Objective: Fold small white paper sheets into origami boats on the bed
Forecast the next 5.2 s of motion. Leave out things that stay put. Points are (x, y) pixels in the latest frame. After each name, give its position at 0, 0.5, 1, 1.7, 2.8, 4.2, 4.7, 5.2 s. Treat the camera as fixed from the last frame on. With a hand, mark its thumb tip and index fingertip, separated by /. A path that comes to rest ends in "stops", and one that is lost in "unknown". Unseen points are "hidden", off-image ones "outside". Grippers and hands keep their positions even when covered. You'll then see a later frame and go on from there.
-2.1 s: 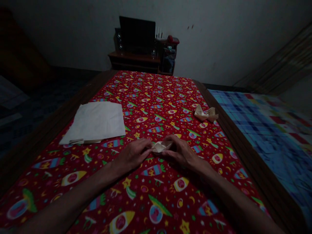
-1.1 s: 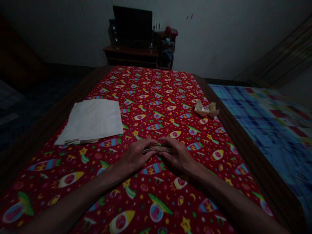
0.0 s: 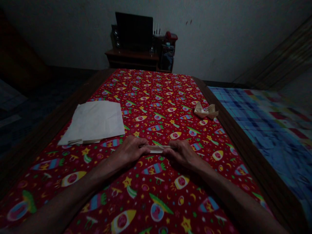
folded paper boat: (156, 150) (158, 146) (157, 148) (158, 144) (158, 143) (158, 145) (157, 141) (157, 139)
left hand: (148, 149)/(146, 152) (151, 141)/(155, 136) (152, 147)/(147, 150) (148, 140)/(148, 145) (151, 145)/(151, 145) (151, 144)/(156, 139) (153, 140)/(151, 134) (156, 142)/(154, 140)
right hand: (166, 151)/(174, 156) (166, 147)/(175, 153) (164, 149)/(172, 154) (165, 147)/(175, 151) (164, 148)/(166, 146) (164, 146)/(163, 148) (163, 143)/(163, 147) (163, 143)/(161, 145)

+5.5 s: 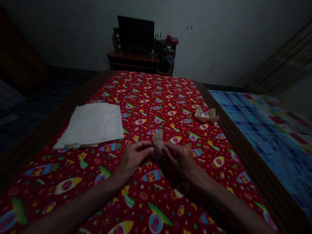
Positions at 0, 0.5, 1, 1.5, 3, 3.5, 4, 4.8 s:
folded paper boat: (157, 144) (157, 143) (158, 148) (161, 143) hidden (202, 111) (198, 111) (197, 112)
left hand: (156, 148)/(154, 145) (156, 151)/(159, 152) (155, 153)/(158, 157) (156, 152)/(158, 155) (155, 154)/(161, 157) (155, 155)/(161, 157) stops
right hand: (165, 148)/(160, 150) (162, 151)/(155, 152) (163, 155)/(158, 160) (168, 146)/(162, 149) unknown

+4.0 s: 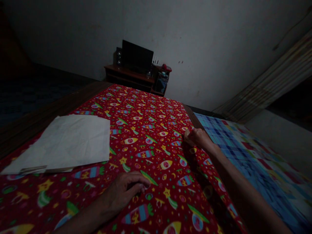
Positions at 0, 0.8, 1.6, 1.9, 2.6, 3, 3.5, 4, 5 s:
folded paper boat: (188, 134) (187, 135) (187, 133) (195, 139) stops
small white paper sheet: hidden hidden hidden hidden (85, 140) (84, 140) (136, 158) (149, 176) (147, 164)
left hand: (144, 185)/(150, 188) (143, 187)/(151, 190) (143, 188)/(152, 190) (142, 188)/(151, 192) (91, 173)/(97, 150) (94, 161)/(100, 150) (134, 184)/(133, 185) (123, 197)/(134, 194) (132, 161)/(128, 168)
right hand: (192, 135)/(193, 139) (189, 137)/(190, 140) (190, 135)/(191, 136) (198, 131)/(197, 136) (161, 175)/(164, 181) (161, 176)/(164, 182) (154, 186)/(154, 165) (170, 200)/(161, 197) (161, 157)/(160, 160)

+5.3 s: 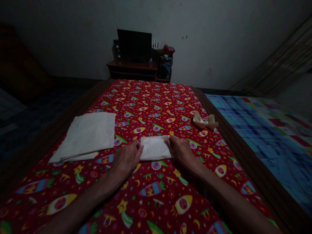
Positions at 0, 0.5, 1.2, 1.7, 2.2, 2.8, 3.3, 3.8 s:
left hand: (141, 148)/(139, 147) (160, 164)/(165, 150) (159, 163)/(165, 150) (160, 164)/(164, 152) (148, 167)/(152, 151) (156, 150)/(159, 138) (148, 161)/(149, 144) (149, 157)/(155, 154)
right hand: (168, 141)/(169, 144) (168, 140)/(168, 143) (168, 140)/(169, 145) (172, 138)/(173, 132) (171, 177)/(168, 155) (163, 175)/(163, 155) (158, 162)/(153, 159) (168, 159)/(163, 159)

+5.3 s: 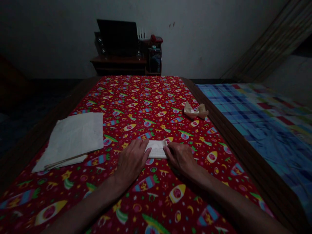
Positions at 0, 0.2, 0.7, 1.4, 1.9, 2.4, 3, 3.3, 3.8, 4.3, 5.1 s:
small white paper sheet: (156, 149) (157, 149) (156, 149) (155, 149) (155, 148) (155, 149) (154, 143) (149, 151) stops
left hand: (149, 149)/(149, 140) (159, 161)/(163, 150) (158, 165)/(164, 151) (152, 170)/(153, 153) (157, 164)/(157, 146) (145, 160)/(147, 146) (144, 153)/(147, 136) (143, 171)/(145, 171) (142, 161)/(139, 166) (142, 160)/(138, 164) (138, 166)/(151, 159)
right hand: (166, 147)/(169, 153) (167, 147)/(170, 153) (166, 147)/(170, 151) (165, 179)/(161, 157) (161, 173)/(158, 154) (167, 153)/(170, 147) (162, 150)/(162, 152) (155, 168)/(155, 168) (156, 162)/(155, 163) (156, 161)/(159, 164) (160, 169)/(152, 163)

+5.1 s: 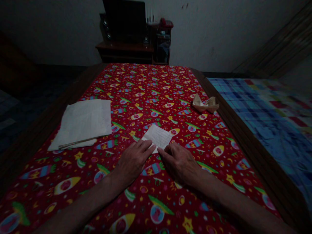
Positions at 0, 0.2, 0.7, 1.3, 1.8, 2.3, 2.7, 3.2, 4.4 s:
small white paper sheet: (156, 139) (156, 140) (154, 141) (155, 140) (163, 151) (160, 147) (157, 146) (157, 145) (161, 146)
left hand: (145, 154)/(157, 148) (148, 164)/(159, 151) (139, 164)/(146, 154) (143, 162)/(152, 153) (148, 159)/(159, 153) (137, 170)/(159, 158) (142, 169)/(159, 160) (145, 169)/(162, 158) (141, 174)/(162, 160)
right hand: (166, 158)/(159, 152) (163, 160)/(159, 153) (163, 158)/(162, 155) (167, 136)/(165, 131) (178, 176)/(172, 169) (170, 163)/(165, 162) (162, 150)/(165, 151) (163, 149)/(166, 151) (174, 173)/(169, 155)

